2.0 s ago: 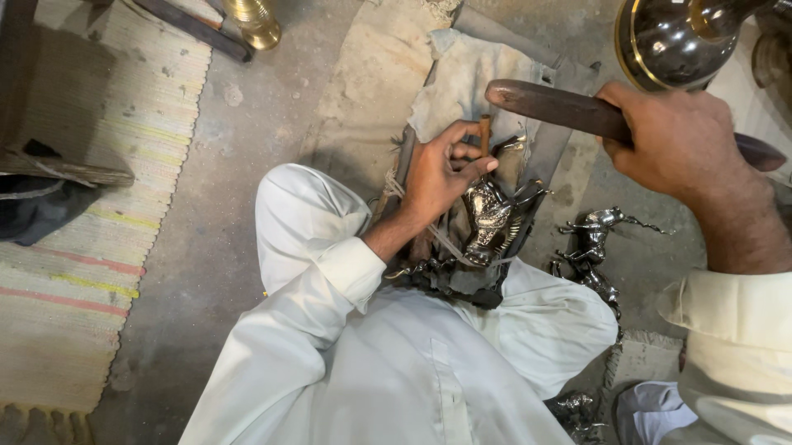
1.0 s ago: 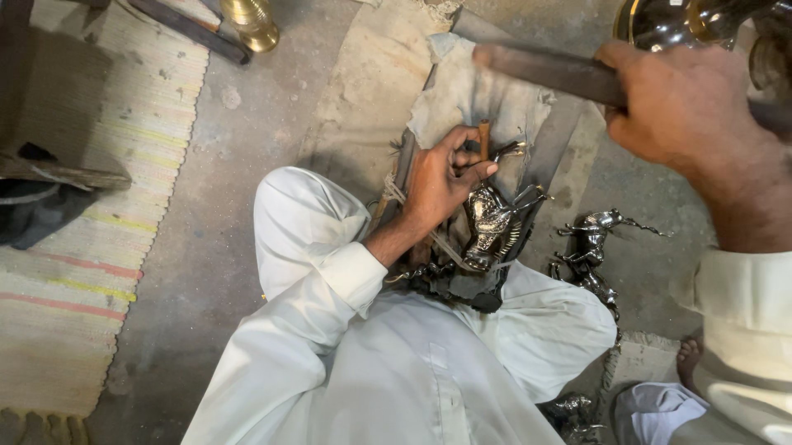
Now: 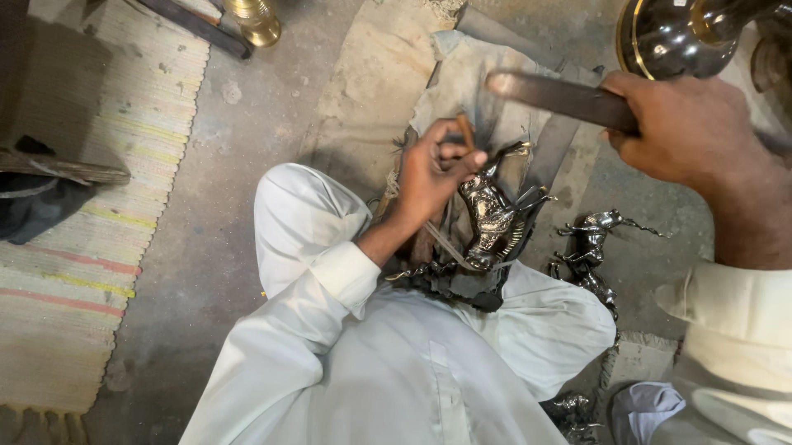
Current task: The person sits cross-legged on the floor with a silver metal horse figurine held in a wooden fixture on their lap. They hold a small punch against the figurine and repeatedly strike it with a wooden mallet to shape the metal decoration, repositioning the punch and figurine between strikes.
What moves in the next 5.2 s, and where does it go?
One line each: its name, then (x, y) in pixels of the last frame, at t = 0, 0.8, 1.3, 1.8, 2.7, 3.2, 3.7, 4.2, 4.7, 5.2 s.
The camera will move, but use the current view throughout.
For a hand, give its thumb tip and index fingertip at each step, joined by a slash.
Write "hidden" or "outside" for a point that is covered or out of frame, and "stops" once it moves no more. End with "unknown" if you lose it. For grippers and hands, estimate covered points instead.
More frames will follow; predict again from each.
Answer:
dark wooden mallet stick: (634, 114) (615, 216) (629, 215) (623, 224) (623, 234) (624, 235) (632, 240) (627, 233) (627, 248) (615, 209)
small brown punch: (468, 136) (529, 180) (529, 181) (525, 181) (522, 185) (519, 194) (517, 193) (520, 193) (514, 191) (495, 175)
left hand: (486, 153)/(474, 127) (517, 202)/(536, 170) (515, 200)/(534, 173) (512, 199)/(530, 171) (512, 204)/(531, 176) (505, 211)/(522, 182) (504, 208)/(524, 180) (504, 210)/(523, 182) (506, 207)/(528, 179) (493, 196)/(499, 162)
right hand: (621, 140)/(614, 103) (582, 228)/(595, 216) (615, 222)/(626, 211) (611, 222)/(624, 216) (605, 243)/(619, 230) (620, 241)/(625, 234) (619, 237)/(630, 224) (612, 240)/(633, 223) (614, 262)/(624, 228) (586, 214)/(606, 191)

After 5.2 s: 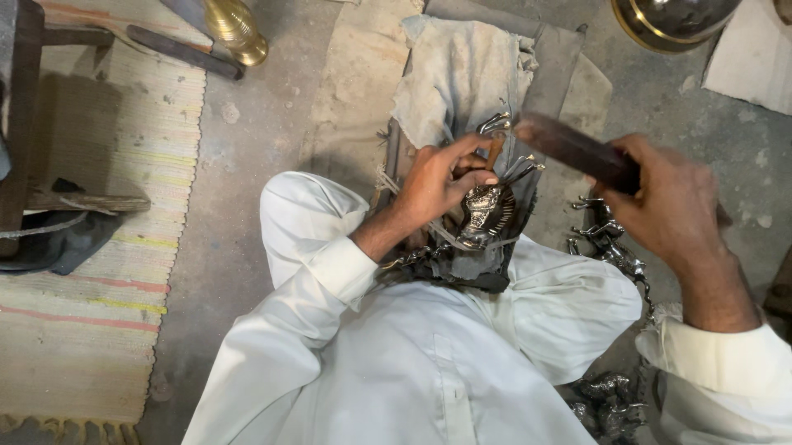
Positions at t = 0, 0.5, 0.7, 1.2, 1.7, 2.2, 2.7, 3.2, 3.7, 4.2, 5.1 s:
dark wooden mallet stick: (625, 173) (651, 144) (656, 145) (666, 146) (652, 162) (647, 148) (678, 190) (653, 204) (675, 209) (649, 222) (609, 137)
small brown punch: (493, 156) (496, 155) (499, 154) (504, 154) (485, 158) (509, 157) (519, 173) (516, 175) (520, 175) (504, 165) (466, 167)
left hand: (493, 177)/(494, 142) (498, 178)/(497, 139) (499, 176)/(499, 139) (500, 178)/(503, 142) (489, 178)/(486, 144) (507, 177)/(519, 140) (510, 195)/(527, 158) (509, 193)/(527, 159) (507, 195)/(526, 164) (499, 184)/(511, 149) (482, 181)/(465, 165)
right hand: (595, 183)/(613, 156) (637, 160)/(637, 126) (642, 165)/(648, 127) (644, 167)/(651, 137) (631, 183)/(634, 149) (614, 165)/(632, 134) (638, 185)/(665, 170) (642, 210)/(649, 185) (642, 208)/(658, 194) (630, 231)/(638, 198) (579, 155)/(580, 123)

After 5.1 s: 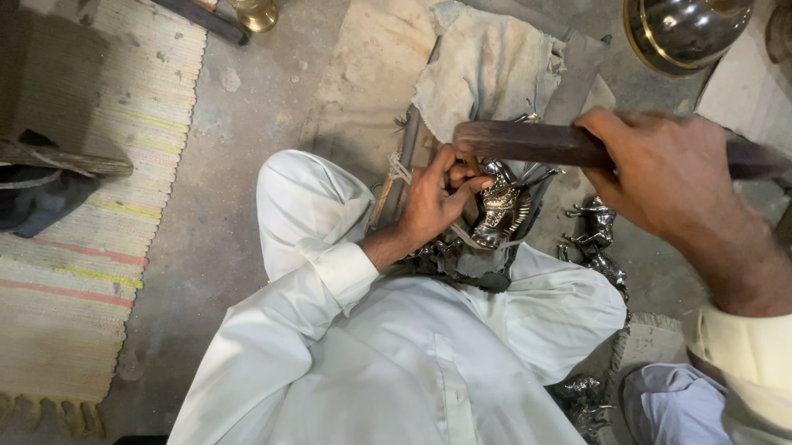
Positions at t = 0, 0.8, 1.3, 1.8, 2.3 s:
dark wooden mallet stick: (619, 150) (624, 96) (633, 119) (644, 131) (533, 319)
small brown punch: (471, 164) (474, 161) (477, 159) (457, 153) (361, 149)
left hand: (486, 180)/(471, 162) (493, 178)/(478, 156) (495, 179)/(479, 156) (477, 162)/(464, 149) (376, 151)/(374, 138)
right hand: (587, 164)/(593, 132) (617, 116)/(597, 82) (626, 121)/(608, 96) (633, 155)/(629, 124) (529, 292)/(537, 281)

